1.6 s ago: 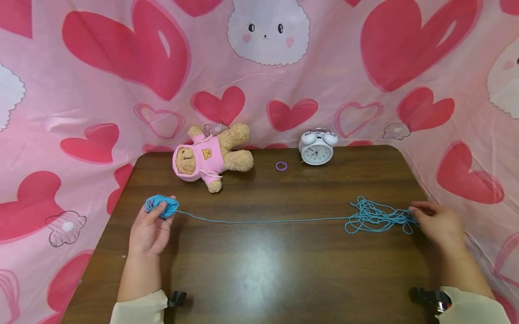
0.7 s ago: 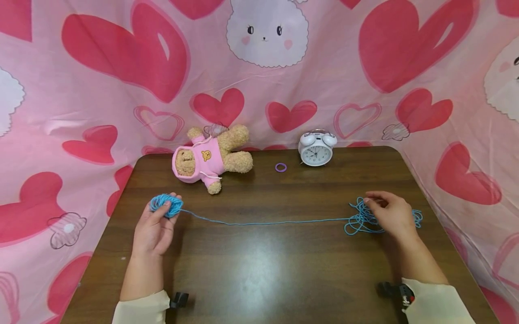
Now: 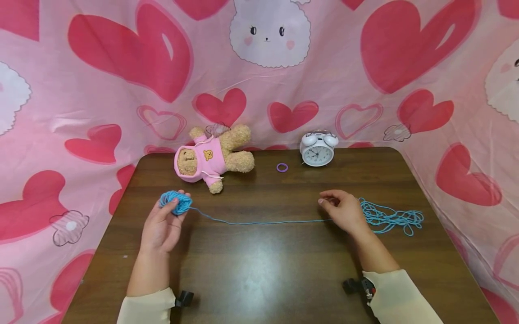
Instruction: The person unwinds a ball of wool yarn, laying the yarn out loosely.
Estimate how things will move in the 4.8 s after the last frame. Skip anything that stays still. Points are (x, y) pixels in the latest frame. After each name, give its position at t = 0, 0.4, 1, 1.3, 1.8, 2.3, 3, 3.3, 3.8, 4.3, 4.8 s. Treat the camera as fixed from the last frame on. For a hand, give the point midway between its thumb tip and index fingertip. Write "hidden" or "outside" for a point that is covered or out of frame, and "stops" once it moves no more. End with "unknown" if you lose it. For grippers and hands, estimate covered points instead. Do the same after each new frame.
ball of blue yarn: (175, 202) (182, 201) (202, 200) (212, 201) (219, 200) (211, 199) (201, 201) (196, 201) (191, 200) stops
left hand: (173, 196) (180, 196) (202, 194) (212, 194) (220, 192) (211, 192) (199, 192) (194, 192) (183, 194) (177, 195) (178, 195)
right hand: (322, 199) (299, 202) (264, 211) (250, 217) (238, 224) (244, 225) (265, 222) (277, 219) (294, 216) (303, 219) (311, 219)

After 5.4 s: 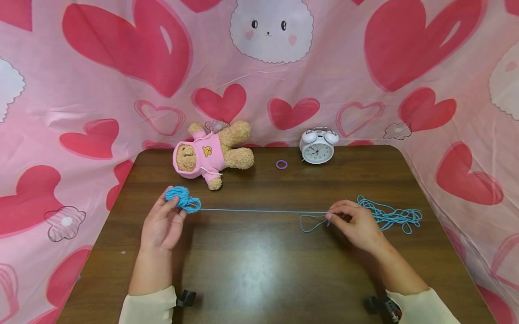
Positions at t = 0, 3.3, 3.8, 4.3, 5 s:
ball of blue yarn: (181, 198) hidden hidden (143, 195) (147, 188)
right hand: (329, 217) (435, 219) (415, 211) (382, 200) (321, 200)

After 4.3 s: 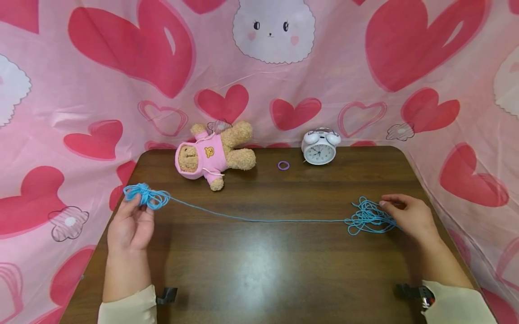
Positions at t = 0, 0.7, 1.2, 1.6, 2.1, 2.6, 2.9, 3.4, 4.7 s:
ball of blue yarn: (145, 195) (150, 188) (173, 192) (186, 194) (186, 185) (180, 183) (176, 186) (175, 190) (180, 197)
left hand: (131, 192) (136, 183) (158, 184) (175, 185) (178, 179) (171, 177) (168, 180) (167, 185) (167, 193)
right hand: (385, 201) (323, 201) (285, 209) (262, 217) (246, 223) (245, 221) (256, 217) (277, 211) (325, 213)

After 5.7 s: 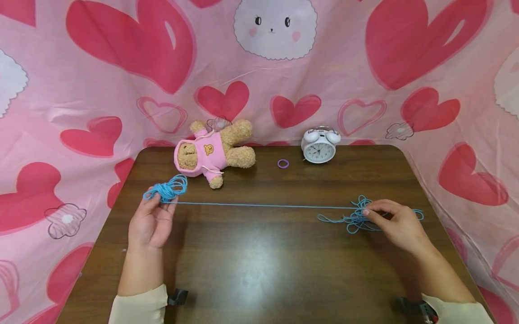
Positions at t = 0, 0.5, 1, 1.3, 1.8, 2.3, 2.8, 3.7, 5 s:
ball of blue yarn: (166, 190) (161, 191) (159, 193) (160, 192) (158, 197) (148, 197) (144, 201) (152, 200) (165, 196)
left hand: (153, 191) (152, 190) (149, 188) (149, 187) (145, 190) (132, 194) (125, 196) (135, 194) (150, 191)
right hand: (367, 213) (383, 218) (404, 221) (414, 219) (428, 209) (436, 213) (439, 219) (431, 219) (429, 206)

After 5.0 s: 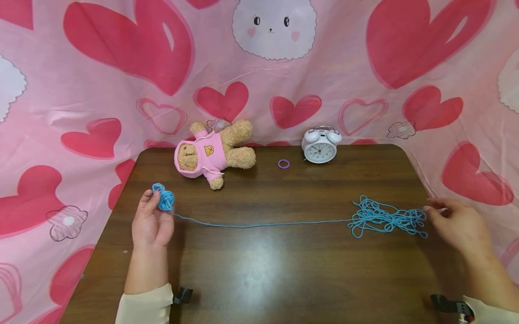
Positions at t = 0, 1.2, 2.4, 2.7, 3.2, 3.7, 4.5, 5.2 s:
ball of blue yarn: (165, 198) (181, 197) (200, 193) (206, 194) (217, 193) (220, 192) (199, 190) (194, 192)
left hand: (150, 192) (171, 186) (194, 191) (199, 195) (210, 196) (213, 195) (193, 191) (186, 193)
right hand: (432, 206) (364, 199) (284, 208) (266, 213) (233, 219) (226, 222) (248, 219) (270, 218)

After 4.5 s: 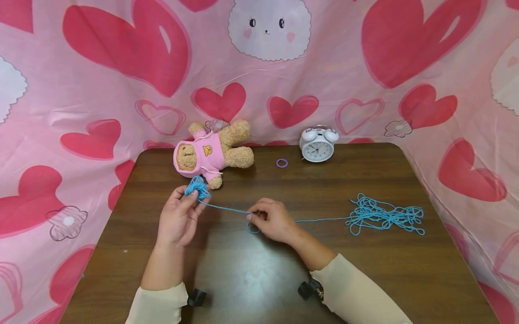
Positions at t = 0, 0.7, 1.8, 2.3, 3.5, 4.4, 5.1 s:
ball of blue yarn: (198, 189) (193, 191) (183, 195) (183, 200) (166, 203) (147, 207) (140, 209)
left hand: (191, 191) (184, 192) (171, 194) (169, 195) (150, 198) (130, 204) (123, 207)
right hand: (247, 217) (268, 216) (311, 213) (335, 206) (393, 201) (427, 202) (438, 210)

